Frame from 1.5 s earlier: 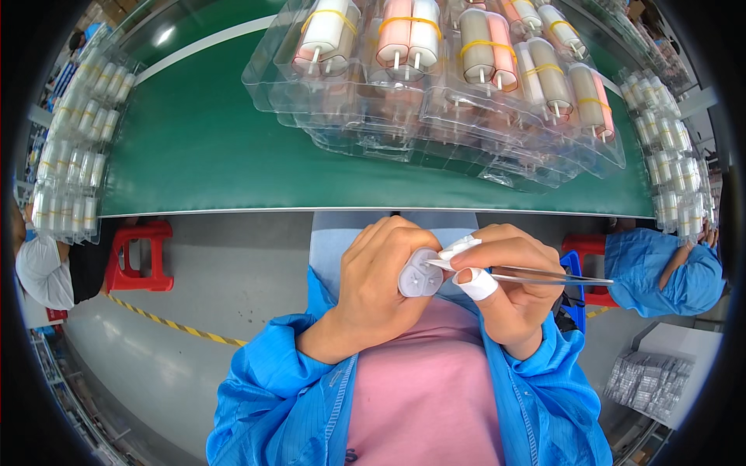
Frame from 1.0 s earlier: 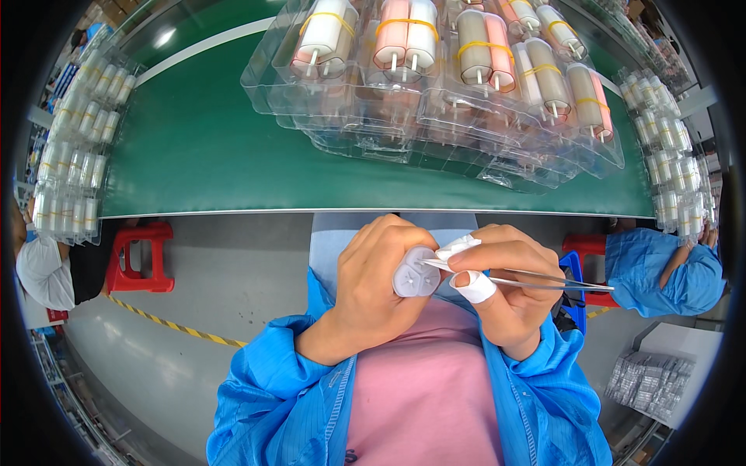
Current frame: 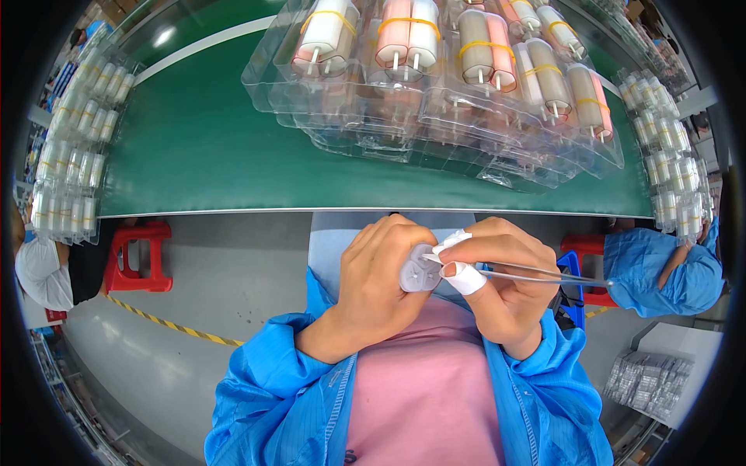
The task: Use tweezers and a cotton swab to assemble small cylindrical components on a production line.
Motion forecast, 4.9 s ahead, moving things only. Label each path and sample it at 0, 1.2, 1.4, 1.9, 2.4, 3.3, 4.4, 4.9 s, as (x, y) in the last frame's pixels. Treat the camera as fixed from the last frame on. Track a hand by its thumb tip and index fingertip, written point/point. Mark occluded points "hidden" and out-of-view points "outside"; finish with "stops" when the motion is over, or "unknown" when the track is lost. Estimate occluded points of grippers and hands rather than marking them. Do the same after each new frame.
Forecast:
metal tweezers with white tips: (516, 271) (521, 251) (521, 273) (514, 275) (513, 277) (518, 273) (513, 279) (519, 287)
rubber-banded bundle of three cylinders: (418, 270) (417, 255) (419, 260) (418, 263) (420, 262) stops
left hand: (439, 265)/(432, 244) (453, 269)/(412, 218) (448, 274)/(430, 218) (437, 269)/(443, 234) unknown
right hand: (445, 269)/(444, 250) (471, 265)/(472, 233) (458, 281)/(467, 255) (443, 282)/(452, 259) (444, 281)/(452, 260) (442, 275)/(442, 259) stops

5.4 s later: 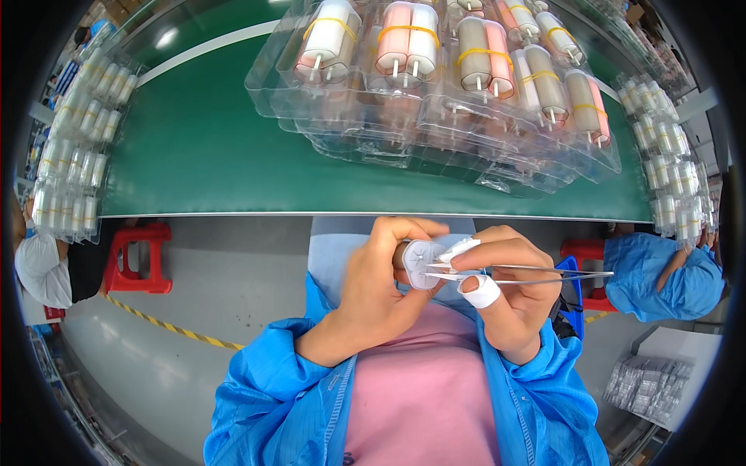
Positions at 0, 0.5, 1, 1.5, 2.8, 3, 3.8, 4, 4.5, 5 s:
metal tweezers with white tips: (519, 274) (517, 273) (518, 267) (517, 272) (517, 286) (520, 283) (559, 251) (554, 253) (548, 252) (547, 247)
left hand: (446, 277)/(426, 232) (444, 277)/(442, 243) (443, 277)/(441, 243) (445, 278)/(440, 245) (435, 280)/(437, 246) (429, 280)/(438, 244) (458, 296)/(449, 251) (461, 302)/(453, 251) (453, 295)/(454, 244) (453, 291)/(432, 228)
right hand: (451, 284)/(457, 259) (450, 279)/(453, 256) (454, 271)/(456, 254) (453, 273)/(455, 256) (446, 287)/(448, 268) (447, 285)/(449, 266) (505, 263)/(512, 240) (499, 266)/(505, 242) (494, 263)/(502, 239) (503, 254)/(503, 236)

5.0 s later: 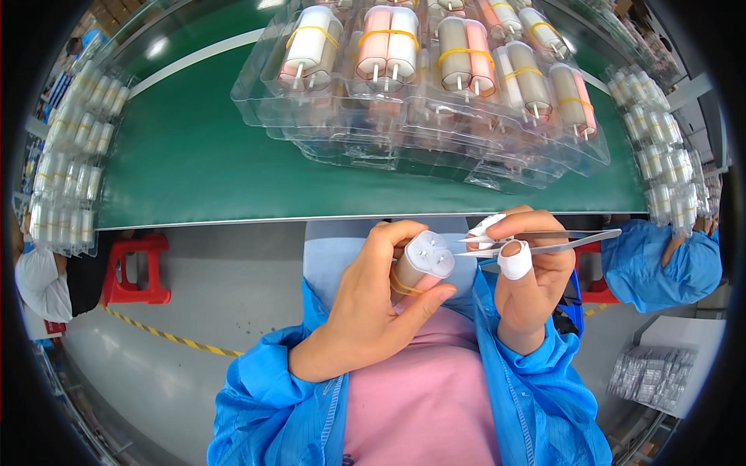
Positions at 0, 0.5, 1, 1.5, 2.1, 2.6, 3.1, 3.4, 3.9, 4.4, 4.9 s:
metal tweezers with white tips: (537, 242) (530, 244) (545, 262) (632, 161) (589, 167) (599, 183) (604, 219) (557, 248) (537, 263) (536, 264) (533, 271)
rubber-banded bundle of three cylinders: (421, 266) (418, 265) (375, 260) outside hidden hidden outside outside hidden hidden hidden
rubber-banded bundle of three cylinders: hidden hidden outside outside outside outside (412, 222) (432, 254) (431, 262) stops
left hand: (446, 290)/(421, 228) (440, 286)/(416, 230) (405, 287)/(374, 213) outside outside outside (459, 247)/(436, 181) (467, 260)/(446, 239) (457, 276)/(444, 245) (455, 278)/(443, 248) (454, 281)/(439, 252)
right hand: (493, 251)/(492, 233) (484, 250)/(487, 239) (468, 281)/(481, 235) (626, 149)/(615, 141) (578, 153)/(568, 150) (590, 171)/(582, 163) (580, 223)/(582, 190) (484, 267)/(494, 231) (463, 287)/(467, 257) (461, 282)/(464, 258) (456, 288)/(462, 265)

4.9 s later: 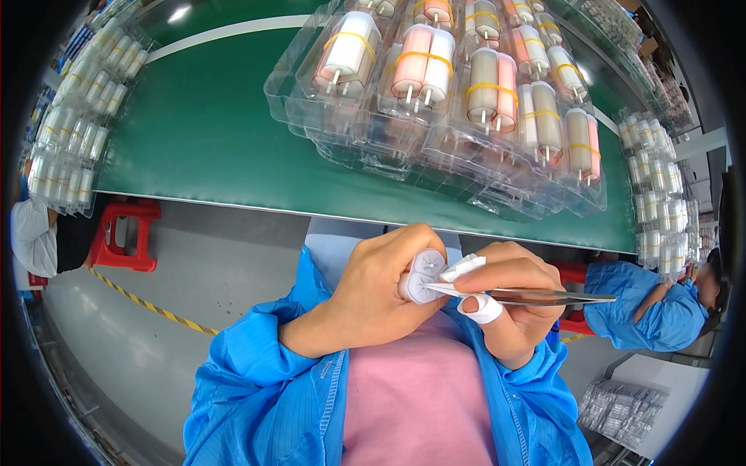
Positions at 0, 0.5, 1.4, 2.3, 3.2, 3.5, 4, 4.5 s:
metal tweezers with white tips: (520, 297) (521, 306) (517, 316) (507, 320) (510, 314) (508, 317) (511, 307) (511, 306)
rubber-banded bundle of three cylinders: (424, 277) (426, 278) (415, 283) (411, 290) (416, 291) stops
left hand: (444, 294)/(435, 265) (447, 283)/(432, 261) (444, 303)/(434, 277) (443, 308)/(433, 282) (443, 311)/(433, 286) (441, 307)/(431, 282) (453, 316)/(437, 289) (438, 292)/(429, 277)
right hand: (448, 303)/(457, 283) (437, 309)/(445, 288) (435, 319)/(453, 292) (424, 321)/(431, 302) (435, 316)/(443, 301) (431, 318)/(440, 303) (442, 313)/(451, 294) (442, 303)/(451, 282)

